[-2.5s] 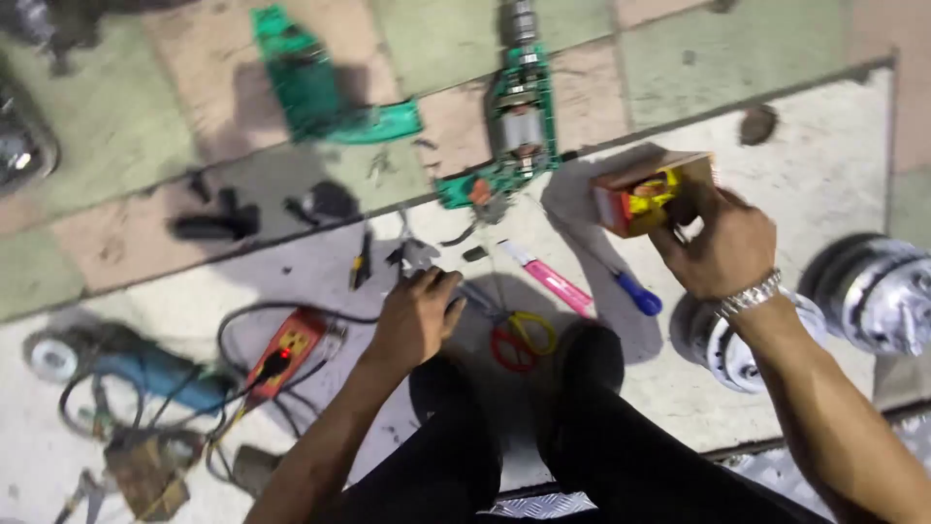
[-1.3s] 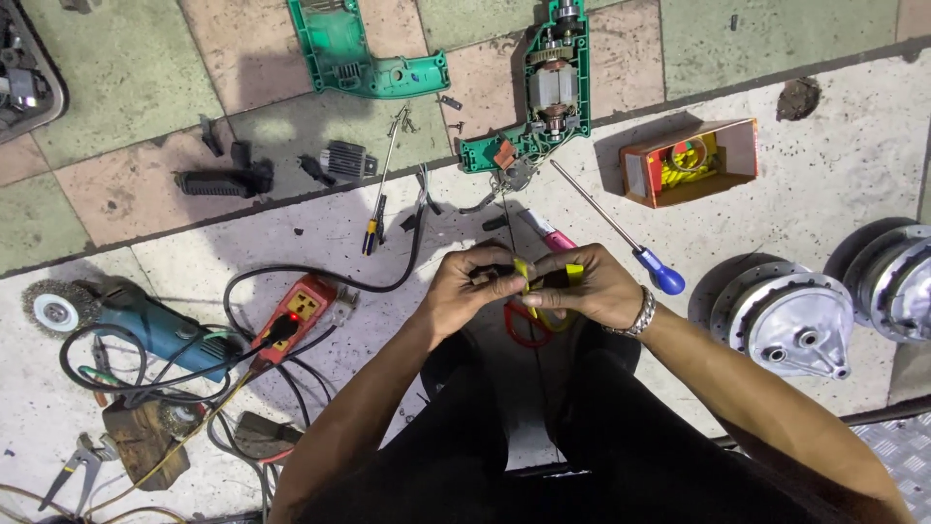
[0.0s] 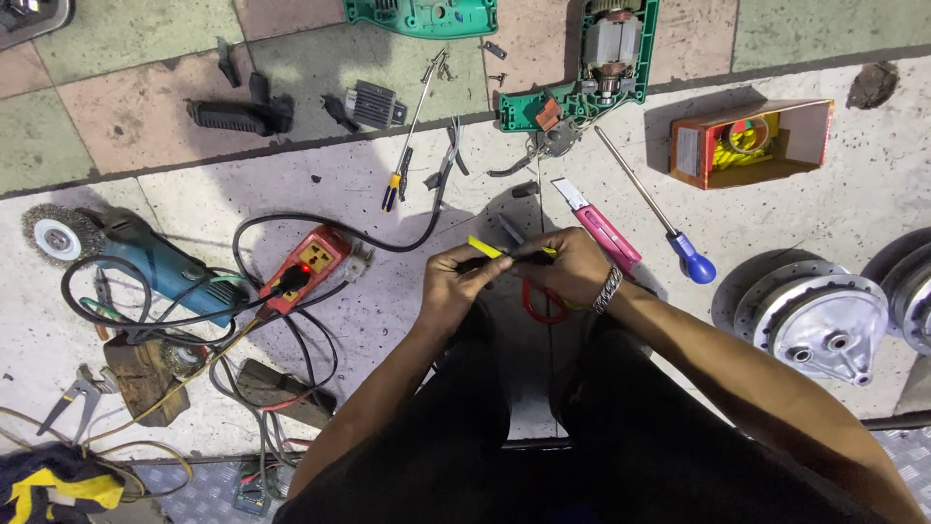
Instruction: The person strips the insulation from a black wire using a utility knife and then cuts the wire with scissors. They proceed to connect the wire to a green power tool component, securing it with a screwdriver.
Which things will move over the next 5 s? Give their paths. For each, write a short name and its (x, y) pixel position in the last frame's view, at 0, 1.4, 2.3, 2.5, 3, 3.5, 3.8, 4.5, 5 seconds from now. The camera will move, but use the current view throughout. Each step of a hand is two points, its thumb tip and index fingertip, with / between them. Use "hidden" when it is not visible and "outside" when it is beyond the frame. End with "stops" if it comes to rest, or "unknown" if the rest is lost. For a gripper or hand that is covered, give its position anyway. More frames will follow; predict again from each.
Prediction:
long yellow heat-shrink tube: (486, 247) (500, 233) (753, 169) (791, 161) stops
flat yellow heat-shrink tube: (548, 253) (605, 271) (767, 308) (785, 305) (820, 315) (808, 335) (809, 323) (705, 279) (742, 300)
wide red heat-shrink tube: hidden hidden hidden hidden (735, 225) (722, 216) (648, 204) (637, 207) (688, 264)
short black cable piece: (521, 256) (561, 261) (746, 289) (759, 281) (782, 272) (772, 291) (783, 280) hidden hidden
left hand: (508, 262)/(501, 256) (523, 250)/(510, 229) (712, 186)/(698, 190) (753, 185)/(742, 184) (758, 254)/(779, 215) (690, 273)/(773, 215) (616, 217)/(634, 196) (628, 207)/(620, 208) (687, 264)/(693, 259)
right hand: (517, 270)/(515, 257) (552, 276)/(554, 255) (729, 290)/(725, 285) (746, 285)/(740, 281) (767, 288)/(770, 272) (748, 300)/(758, 287) (774, 285)/(764, 281) (682, 274)/(677, 267) (698, 281)/(688, 278)

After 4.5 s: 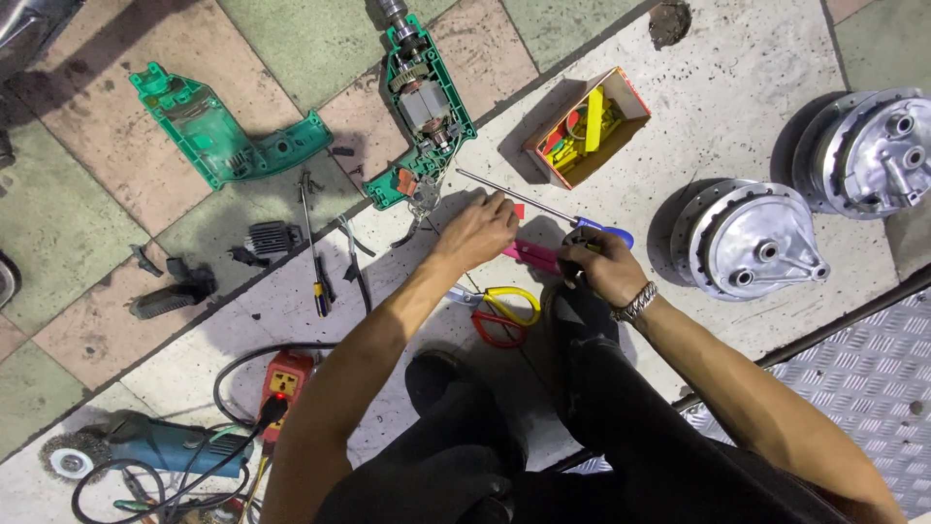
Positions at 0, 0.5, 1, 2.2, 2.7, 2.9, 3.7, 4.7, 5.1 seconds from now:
flat yellow heat-shrink tube: (594, 249) (600, 260) (607, 264) (607, 262) (610, 262) (612, 262) (605, 265) (599, 270) (607, 274)
wide red heat-shrink tube: (516, 213) (537, 251) (544, 260) (545, 258) (546, 259) (547, 260) (543, 268) (522, 276) (513, 274)
left hand: (508, 217)/(504, 220) (533, 252)/(532, 247) (535, 259)/(537, 256) (535, 256)/(537, 259) (536, 258)/(535, 260) (539, 257)/(538, 260) (537, 275)/(535, 268) (531, 285)/(534, 268) (527, 286)/(525, 264)
right hand: (569, 254)/(568, 249) (554, 261)/(551, 261) (560, 262)/(557, 262) (559, 264)/(557, 263) (562, 261)/(561, 267) (564, 259)/(564, 266) (560, 282)/(559, 271) (573, 282)/(558, 275) (569, 284)/(553, 262)

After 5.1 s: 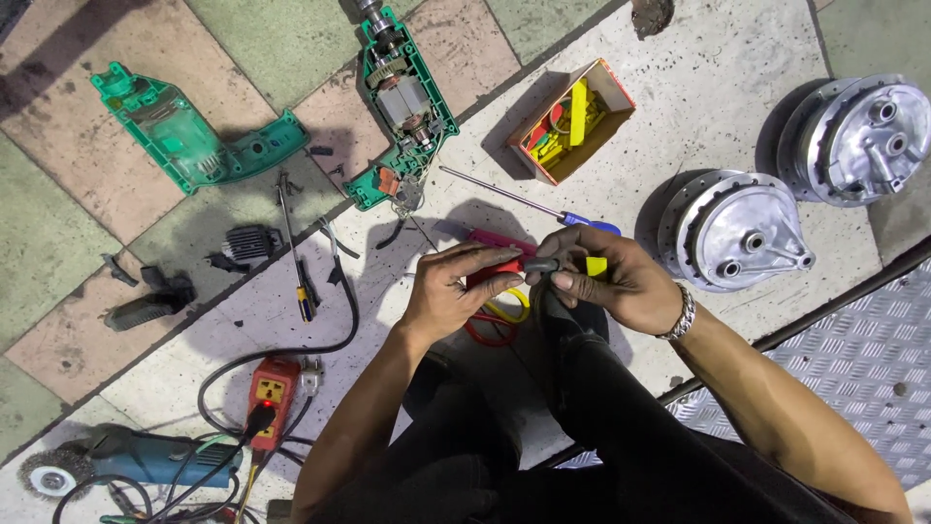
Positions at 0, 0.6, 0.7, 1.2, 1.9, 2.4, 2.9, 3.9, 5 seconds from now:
orange cardboard box: (572, 122) (572, 122) (572, 122) (572, 122) (572, 122) (572, 122) (572, 122) (576, 133) (585, 149)
flat yellow heat-shrink tube: (595, 265) (600, 263) (597, 263) (597, 261) (599, 260) (592, 261) (656, 209) (653, 205) (657, 262)
wide red heat-shrink tube: (499, 268) (499, 270) (501, 271) (510, 267) (515, 256) (514, 257) (506, 218) (575, 217) (573, 258)
short black cable piece: (541, 268) (534, 268) (534, 268) (538, 263) (540, 256) (578, 235) (611, 217) (617, 217) (616, 256)
left hand: (514, 280)/(512, 258) (515, 282)/(511, 255) (515, 281)/(513, 256) (514, 277)/(516, 257) (507, 269)/(506, 253) (519, 269)/(514, 255) (522, 224)/(518, 218) (544, 137)/(541, 141) (549, 172)/(558, 149)
right hand: (556, 276)/(540, 254) (553, 268)/(546, 260) (548, 267)/(545, 263) (548, 270)/(543, 256) (543, 259)/(540, 247) (538, 264)/(537, 252) (616, 226)/(604, 193) (597, 211)/(600, 225) (597, 260)/(601, 270)

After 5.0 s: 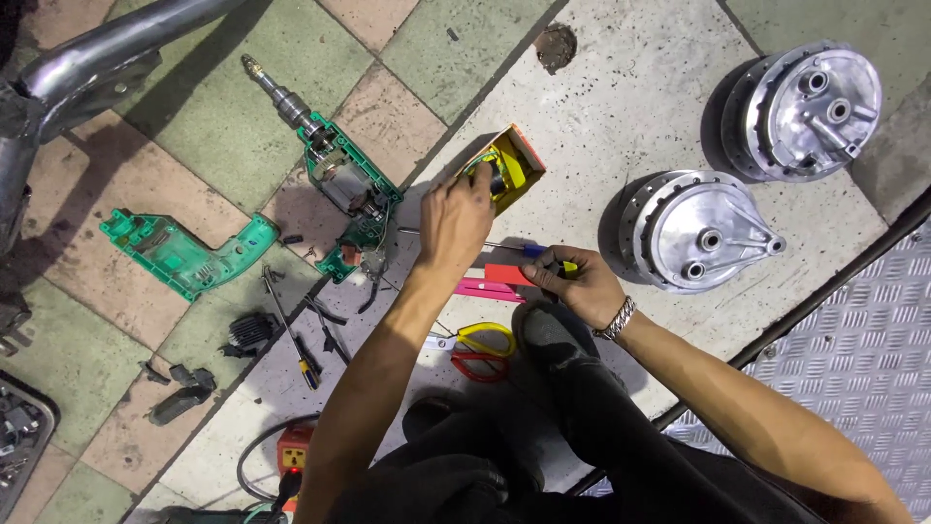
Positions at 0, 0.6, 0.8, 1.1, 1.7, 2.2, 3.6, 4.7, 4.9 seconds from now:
orange cardboard box: (502, 170) (480, 149) stops
flat yellow heat-shrink tube: (570, 266) hidden hidden hidden (381, 288) stops
wide red heat-shrink tube: (508, 274) (451, 301) hidden hidden hidden hidden hidden hidden hidden
red heat-shrink tube: hidden (395, 258) (369, 325) (354, 349) (363, 355) (368, 361) (362, 341) (371, 330) (371, 328)
short black cable piece: (547, 263) hidden hidden hidden (383, 343) (381, 350) (348, 368) (368, 360) (368, 361)
left hand: (479, 197)/(480, 175) (348, 308)/(351, 261) (381, 330)/(364, 310) (363, 338)/(346, 323) (376, 375)/(336, 316) (381, 378)/(348, 319) (363, 358)/(368, 347) (378, 342)/(374, 347) (375, 343)/(371, 351)
right hand: (529, 272)/(538, 279) (466, 308)/(478, 298) (448, 298)/(450, 281) (444, 305)/(433, 282) (375, 369)/(366, 350) (381, 374)/(366, 353) (387, 358)/(364, 340) (368, 350)/(368, 325) (366, 347)/(366, 323)

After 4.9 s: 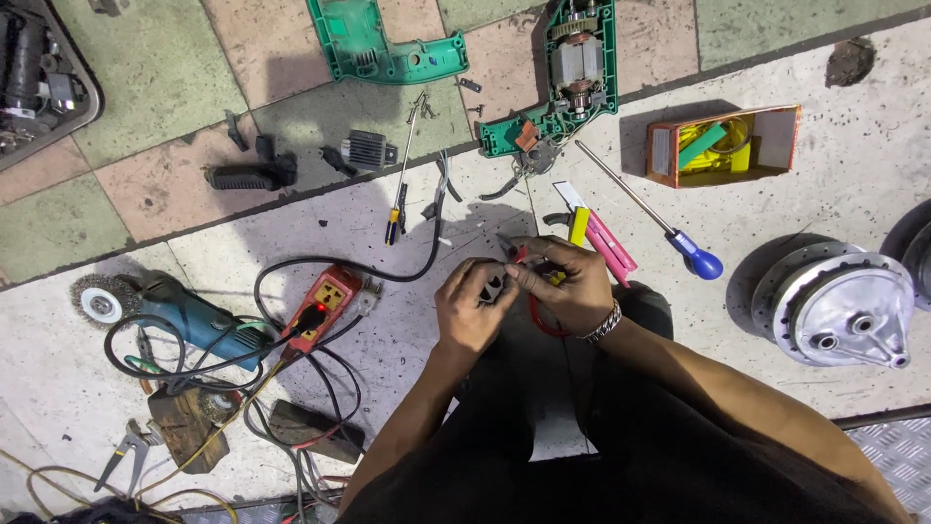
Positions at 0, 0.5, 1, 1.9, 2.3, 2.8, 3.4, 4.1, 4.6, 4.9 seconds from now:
red heat-shrink tube: (519, 255) hidden hidden hidden hidden (506, 268) (511, 261) (558, 227) (543, 240) (567, 228)
black power cable: (301, 259) (301, 259) (301, 259) (301, 259) (301, 259) (301, 259) (301, 259) (320, 268) stops
short black cable piece: (492, 284) (482, 264) (481, 266) (476, 269) (475, 269) (472, 268) (479, 264) hidden hidden hidden
left hand: (508, 271)/(503, 277) (507, 265)/(501, 261) (507, 269)/(503, 262) (506, 267)/(503, 260) (507, 266)/(504, 260) (500, 269)/(495, 261) (501, 262)/(489, 249) (519, 258)/(516, 260) (533, 271)/(525, 269) (503, 255)/(518, 264)
right hand: (511, 272)/(520, 249) (511, 276)/(507, 246) (509, 283)/(497, 244) (509, 282)/(496, 239) (510, 282)/(494, 240) (511, 273)/(508, 255) (518, 261)/(527, 266) (566, 211)/(566, 217) (534, 265)/(539, 251) (562, 229)/(566, 239)

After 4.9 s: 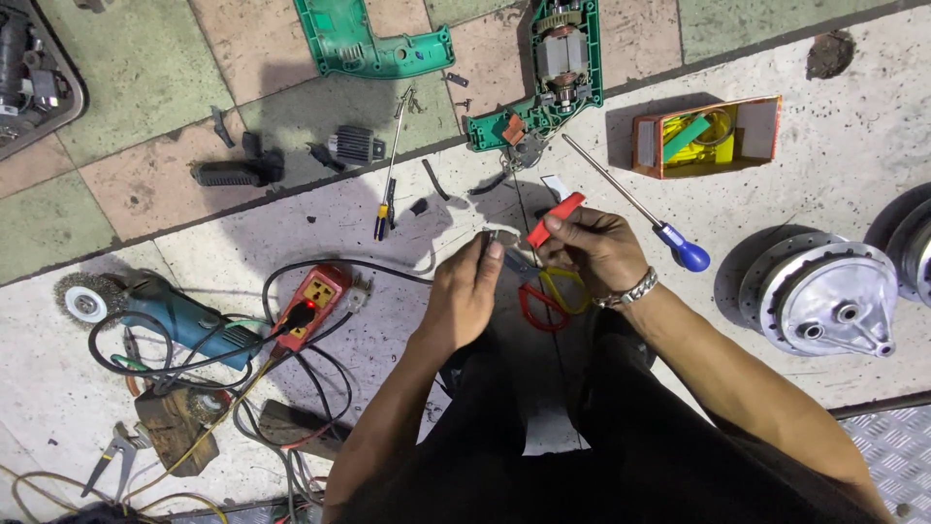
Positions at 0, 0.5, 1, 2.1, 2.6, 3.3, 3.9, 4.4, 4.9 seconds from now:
red heat-shrink tube: (554, 220) (542, 229) (519, 253) (550, 217) (537, 234) (532, 248) (528, 265) (529, 264) (536, 276)
black power cable: (313, 261) (312, 263) (313, 258) (268, 267) (270, 261) (271, 257) (277, 258) (283, 260) (284, 260)
left hand: (491, 245)/(506, 255) (515, 265)/(519, 260) (491, 279)/(497, 246) (491, 258)/(484, 248) (485, 262)/(479, 250) (484, 268)/(480, 255) (494, 276)/(496, 265) (466, 280)/(473, 266) (466, 282)/(471, 275)
right hand: (549, 220)/(553, 231) (544, 231)/(545, 235) (509, 265)/(515, 259) (528, 246)/(541, 241) (528, 241)/(536, 219) (520, 265)/(521, 246) (520, 277)/(517, 262) (526, 272)/(529, 256) (538, 287)/(542, 272)

